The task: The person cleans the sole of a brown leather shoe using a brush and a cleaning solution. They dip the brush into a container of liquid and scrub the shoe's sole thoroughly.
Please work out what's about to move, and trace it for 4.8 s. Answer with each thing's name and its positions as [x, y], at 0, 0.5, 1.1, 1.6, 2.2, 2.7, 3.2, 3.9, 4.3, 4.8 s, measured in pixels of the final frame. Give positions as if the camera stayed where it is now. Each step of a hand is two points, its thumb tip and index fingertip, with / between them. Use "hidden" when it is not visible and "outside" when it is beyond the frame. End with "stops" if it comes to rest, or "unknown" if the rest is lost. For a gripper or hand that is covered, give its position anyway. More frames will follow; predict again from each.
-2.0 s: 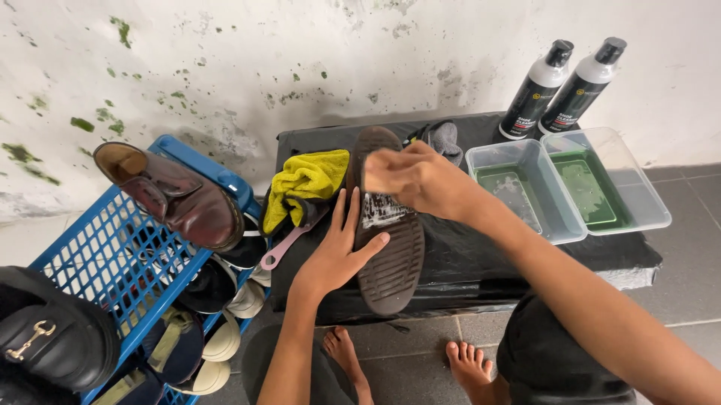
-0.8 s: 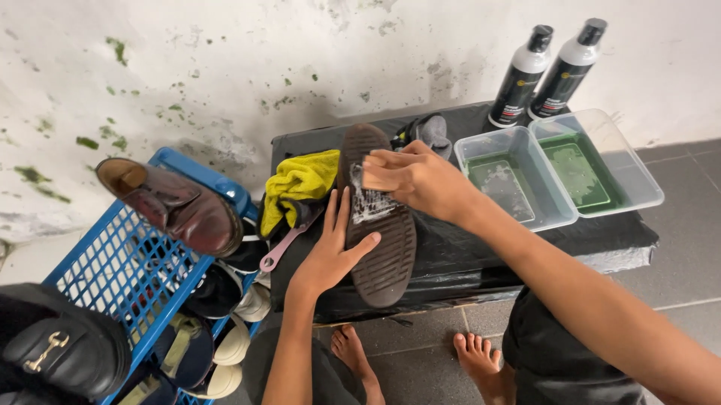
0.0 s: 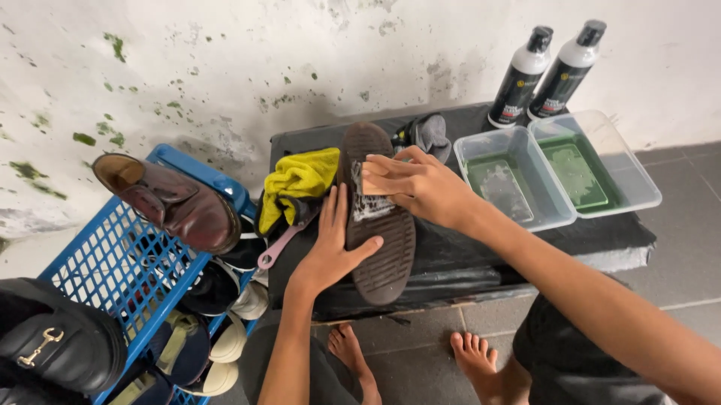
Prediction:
small wooden scrub brush: [377, 178] [380, 186] [379, 183] [379, 174] [361, 191] [380, 175] [364, 181] [368, 174] [382, 177] [390, 164]
left hand: [381, 238]/[342, 185] [379, 232]/[346, 183] [367, 223]/[348, 183] [366, 223]/[342, 183] [364, 226]/[347, 188] stops
right hand: [392, 193]/[363, 179] [390, 206]/[366, 189] [389, 202]/[369, 185] [388, 193]/[371, 172] [362, 209]/[349, 198] [381, 193]/[368, 177] [366, 196]/[352, 181] [369, 193]/[356, 178] [382, 200]/[371, 187] [391, 180]/[375, 171]

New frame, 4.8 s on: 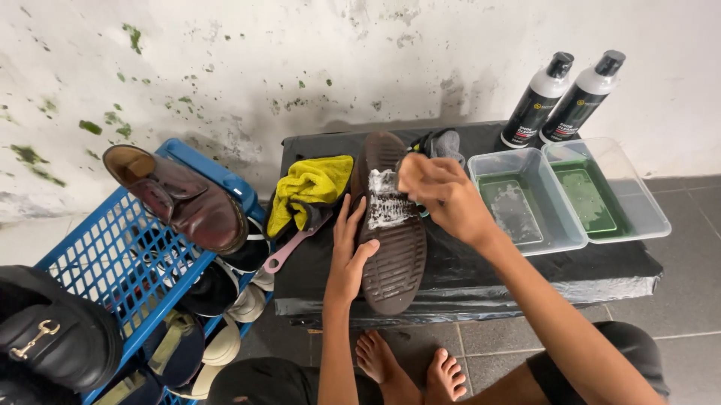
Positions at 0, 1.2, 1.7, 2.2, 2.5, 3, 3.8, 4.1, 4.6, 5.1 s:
small wooden scrub brush: [412, 175] [411, 171] [410, 183] [411, 175] [418, 175] [411, 165] [405, 162] [395, 159] [394, 171] [387, 190]
right hand: [412, 191]/[397, 181] [429, 181]/[397, 169] [426, 198]/[397, 187] [424, 186]/[399, 158] [427, 185]/[407, 155] [404, 166]/[411, 152] [397, 167]/[415, 167] [387, 164]/[406, 162] [386, 183]/[392, 170] [392, 207]/[384, 202]

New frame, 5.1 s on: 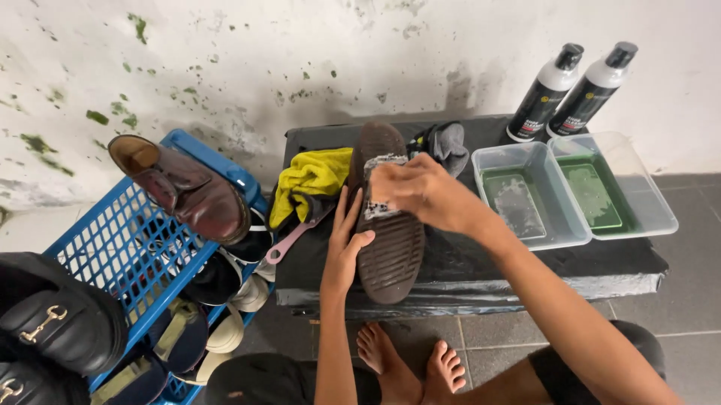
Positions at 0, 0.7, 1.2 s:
right hand: [390, 202]/[381, 197] [379, 199]/[367, 178] [365, 216]/[363, 180]

